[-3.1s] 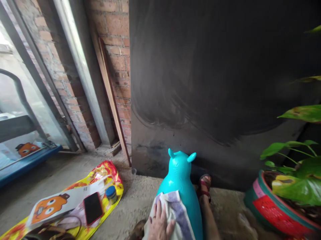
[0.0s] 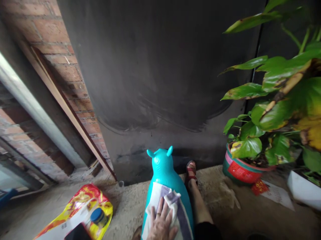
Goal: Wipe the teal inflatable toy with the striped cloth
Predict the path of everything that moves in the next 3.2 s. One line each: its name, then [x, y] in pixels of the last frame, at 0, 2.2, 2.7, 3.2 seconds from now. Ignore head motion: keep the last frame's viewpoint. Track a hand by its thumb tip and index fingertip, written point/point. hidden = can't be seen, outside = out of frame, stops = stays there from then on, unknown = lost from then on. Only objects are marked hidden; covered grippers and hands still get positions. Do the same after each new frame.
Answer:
white and purple striped cloth: [166, 211] [166, 203] [165, 212] [162, 197]
left hand: [177, 229]/[175, 208] [171, 203]/[168, 188] [169, 228]/[166, 206] [167, 193]/[159, 183]

